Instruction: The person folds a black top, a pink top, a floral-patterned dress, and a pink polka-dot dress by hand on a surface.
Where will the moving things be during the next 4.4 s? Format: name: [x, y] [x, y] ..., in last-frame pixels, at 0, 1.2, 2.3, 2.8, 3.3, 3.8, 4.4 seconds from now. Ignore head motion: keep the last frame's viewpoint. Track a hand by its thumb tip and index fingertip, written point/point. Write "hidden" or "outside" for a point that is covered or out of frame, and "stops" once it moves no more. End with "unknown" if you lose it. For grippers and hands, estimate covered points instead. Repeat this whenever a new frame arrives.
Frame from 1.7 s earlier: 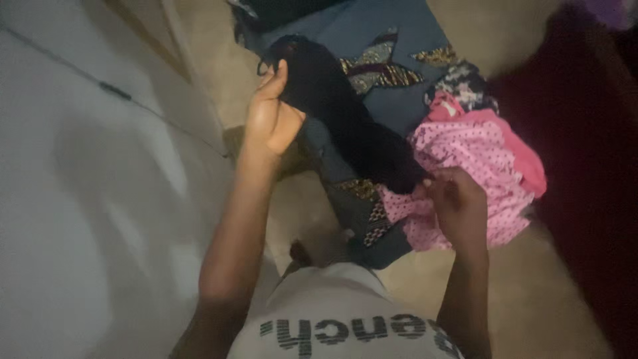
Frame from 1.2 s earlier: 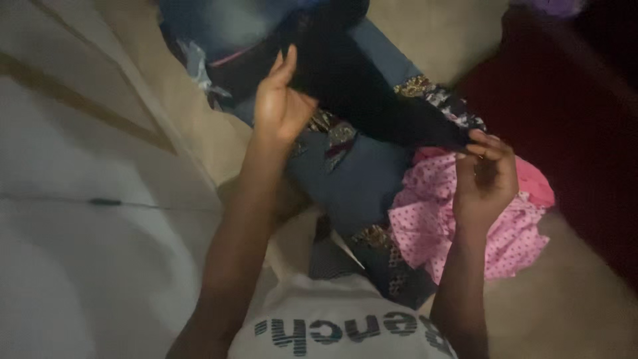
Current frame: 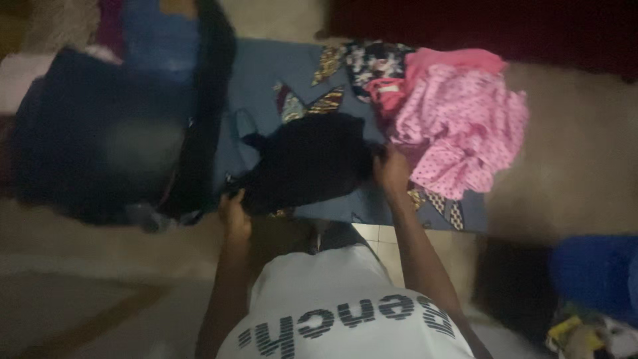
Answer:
black strappy top: [307, 164] [307, 172] [287, 131] [292, 133] [281, 129] [268, 136] [277, 156]
left hand: [243, 190]/[234, 186] [227, 184]/[234, 184] [313, 143]/[321, 141] [281, 128]/[278, 120] [308, 174]/[311, 139] [303, 155]/[298, 149] [277, 152]/[296, 152]
right hand: [377, 155]/[384, 145] [410, 203]/[413, 200] [322, 154]/[326, 145] [316, 159]/[313, 146] [327, 159]/[323, 144] [304, 144]/[300, 133] [297, 147]/[295, 148]

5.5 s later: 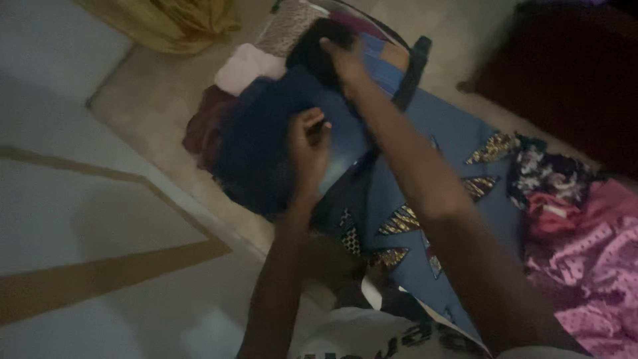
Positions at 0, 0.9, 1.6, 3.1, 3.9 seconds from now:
black strappy top: [319, 48] [335, 57] stops
plain pink top: [583, 204] [583, 204] [583, 204] [501, 175] [499, 192]
pink polka-dot dress: [593, 274] [593, 274] [626, 305] outside outside
left hand: [330, 124]/[319, 114] [564, 246]/[568, 231] [559, 248]/[555, 244] [482, 137]/[487, 116] [524, 185]/[537, 166]
right hand: [324, 42]/[329, 35] [585, 260]/outside [622, 351]/[637, 342] outside outside

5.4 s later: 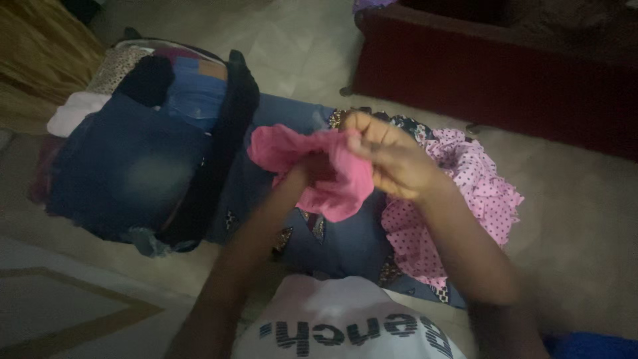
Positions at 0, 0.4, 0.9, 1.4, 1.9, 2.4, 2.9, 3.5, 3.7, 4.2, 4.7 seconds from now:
plain pink top: [324, 172] [340, 176] [310, 136] [239, 112] [333, 167] [290, 161] [316, 195] [267, 139] [292, 156] [311, 176] [306, 204]
left hand: [346, 157]/[353, 145] [351, 148]/[356, 136] [219, 34]/[238, 17] [99, 21]/[105, 4] [316, 173]/[312, 121] [259, 103]/[275, 116] [318, 182]/[329, 125] [151, 50]/[167, 38] [229, 116]/[232, 85] [298, 159]/[287, 109] [261, 190]/[246, 136]
right hand: [354, 140]/[351, 139] [397, 119]/[399, 117] [399, 141]/[398, 142] [356, 178]/[353, 171] [373, 120]/[355, 115] [367, 216]/[352, 206] [370, 140]/[353, 143] [368, 149]/[363, 143] [371, 130]/[349, 131] [349, 162]/[337, 136] [387, 180]/[387, 175]

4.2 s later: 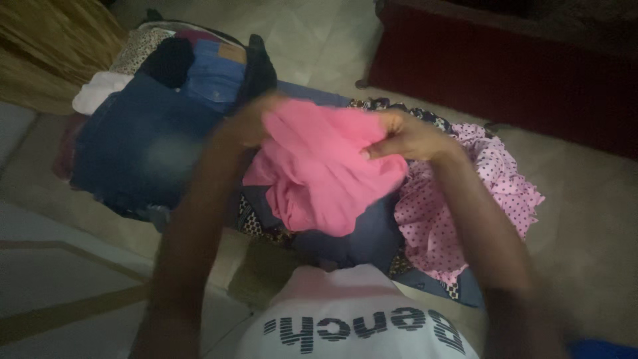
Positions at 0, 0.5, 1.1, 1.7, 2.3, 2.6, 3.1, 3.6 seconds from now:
plain pink top: [327, 165] [319, 193] [336, 97] [345, 155] [322, 170] [325, 169] [324, 186] [343, 210]
left hand: [317, 145]/[307, 94] [278, 174]/[265, 119] [233, 102]/[206, 72] [236, 162]/[231, 141] [241, 163]/[243, 146] [235, 157]/[235, 141] [241, 155]/[249, 139] [314, 183]/[315, 177]
right hand: [369, 150]/[357, 123] [406, 171]/[406, 166] [450, 130]/[482, 70] [458, 155]/[475, 95] [432, 207]/[403, 154] [427, 199]/[399, 145] [408, 208]/[383, 205] [408, 259]/[380, 268]

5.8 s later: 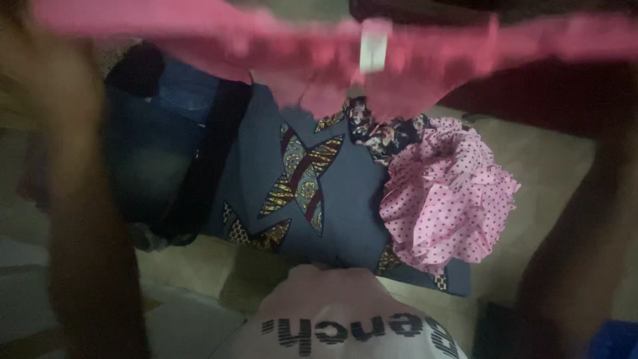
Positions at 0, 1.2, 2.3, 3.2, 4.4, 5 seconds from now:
plain pink top: [344, 55] [344, 157] [317, 153] [297, 161] [302, 158] [333, 20]
right hand: [595, 39]/[612, 36] [383, 229]/[387, 227] [439, 96]/[435, 89] [249, 86]/[248, 81] [343, 203]/[332, 206] outside

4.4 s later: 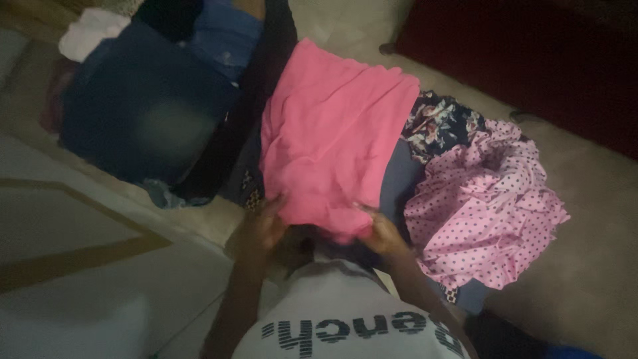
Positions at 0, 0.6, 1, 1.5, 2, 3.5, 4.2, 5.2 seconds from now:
plain pink top: [334, 140] outside [343, 111] [346, 145] [344, 137] [302, 134] [303, 128] [318, 146]
left hand: [280, 194]/[285, 187] outside [254, 143]/[244, 122] [283, 220]/[267, 211] [365, 235]/[355, 219] [272, 214]/[263, 203] [264, 211]/[274, 192] [290, 190]/[292, 187]
right hand: [368, 198]/[355, 197] outside [377, 187]/[376, 170] [348, 247]/[348, 235] [353, 249]/[350, 233] [291, 49]/[299, 39] [313, 224]/[302, 197] [334, 200]/[334, 199]

